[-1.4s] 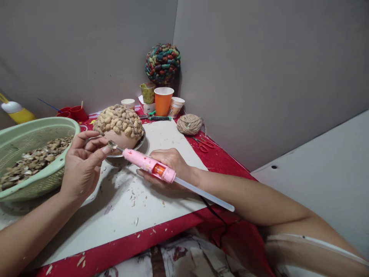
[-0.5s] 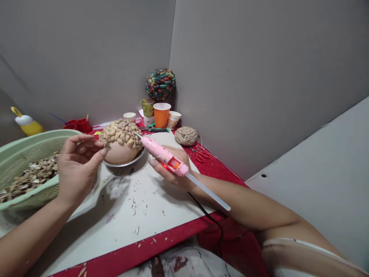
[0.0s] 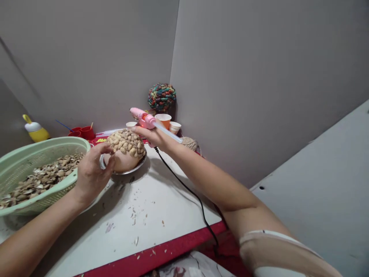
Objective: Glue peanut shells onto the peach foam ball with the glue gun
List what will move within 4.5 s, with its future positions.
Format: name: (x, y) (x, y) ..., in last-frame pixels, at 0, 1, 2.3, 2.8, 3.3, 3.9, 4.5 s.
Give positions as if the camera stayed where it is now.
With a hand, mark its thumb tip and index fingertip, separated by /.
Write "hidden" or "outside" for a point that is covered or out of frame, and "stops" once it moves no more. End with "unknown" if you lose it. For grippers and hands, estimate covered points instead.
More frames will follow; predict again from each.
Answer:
pink hot glue gun: (152, 149) (135, 128) stops
left hand: (112, 158)/(112, 148) (117, 159)/(121, 150) (116, 157)/(117, 149) unknown

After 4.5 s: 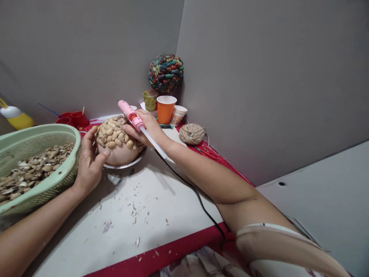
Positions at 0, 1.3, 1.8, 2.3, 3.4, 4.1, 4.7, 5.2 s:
pink hot glue gun: (131, 115) (132, 116) (132, 114) (133, 112) (191, 119) (186, 140) (186, 123) (199, 112)
left hand: (110, 150)/(99, 127) (112, 148)/(99, 127) (109, 154)/(93, 125) (135, 223)/(140, 208) (147, 191)/(143, 163) (141, 197)/(150, 185) (138, 203)/(152, 198) (142, 211)/(155, 203)
right hand: (121, 126)/(132, 126) (119, 125)/(131, 125) (120, 124)/(131, 125) (119, 124)/(134, 124) (168, 123)/(176, 133) (167, 145)/(172, 152) (165, 125)/(168, 137) (161, 113)/(162, 137)

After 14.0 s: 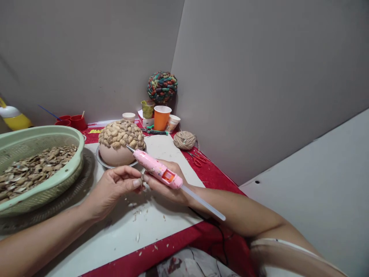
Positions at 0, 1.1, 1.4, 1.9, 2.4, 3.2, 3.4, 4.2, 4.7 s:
pink hot glue gun: (157, 168) (155, 167) (153, 168) (163, 160) (177, 177) (169, 184) (168, 184) (167, 182) (167, 180)
peanut shell: (142, 180) (143, 176) (142, 177) (136, 169) (133, 162) (136, 164) stops
left hand: (143, 182)/(141, 179) (143, 181)/(139, 176) (143, 180)/(140, 173) (137, 171)/(131, 164) (134, 162)/(124, 155) (135, 166)/(128, 156) (135, 167)/(129, 157) stops
right hand: (143, 179)/(152, 180) (145, 180)/(153, 179) (144, 181)/(149, 179) (148, 169)/(158, 171) (162, 185)/(173, 187) (154, 192)/(170, 190) (154, 192)/(169, 189) (155, 188)/(171, 190) (155, 187)/(172, 189)

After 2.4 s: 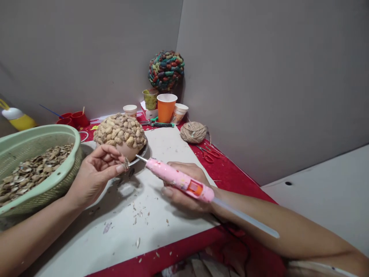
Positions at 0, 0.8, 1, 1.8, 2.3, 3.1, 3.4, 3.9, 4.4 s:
pink hot glue gun: (179, 181) (168, 188) (168, 189) (167, 186) stops
left hand: (127, 165)/(117, 157) (130, 169)/(121, 157) (130, 169)/(122, 158) (130, 173)/(122, 160) (130, 171)/(123, 158) (129, 168)/(121, 154) stops
right hand: (159, 191)/(173, 193) (151, 199)/(170, 195) (151, 199)/(169, 194) (152, 194)/(171, 195) (152, 193)/(172, 194) (153, 190)/(172, 194) (153, 189)/(173, 193) (153, 190)/(172, 193) (152, 192)/(171, 194)

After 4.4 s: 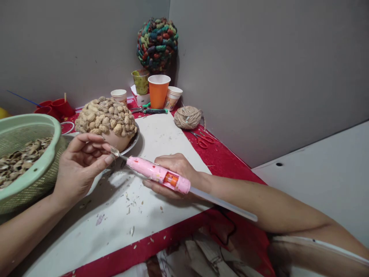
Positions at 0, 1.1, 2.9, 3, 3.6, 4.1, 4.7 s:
pink hot glue gun: (158, 175) (156, 175) hidden hidden (112, 92) stops
peach foam ball with peanut shells: (107, 124) (107, 124) (107, 124) (107, 124) (105, 131) stops
peanut shell: (115, 152) (118, 154) (83, 143) (86, 145) (92, 143) (95, 141) (96, 136)
left hand: (115, 158)/(102, 143) (116, 159)/(106, 146) (82, 148)/(53, 137) (86, 150)/(60, 141) (89, 148)/(74, 144) (94, 147)/(88, 143) (92, 141)/(94, 138)

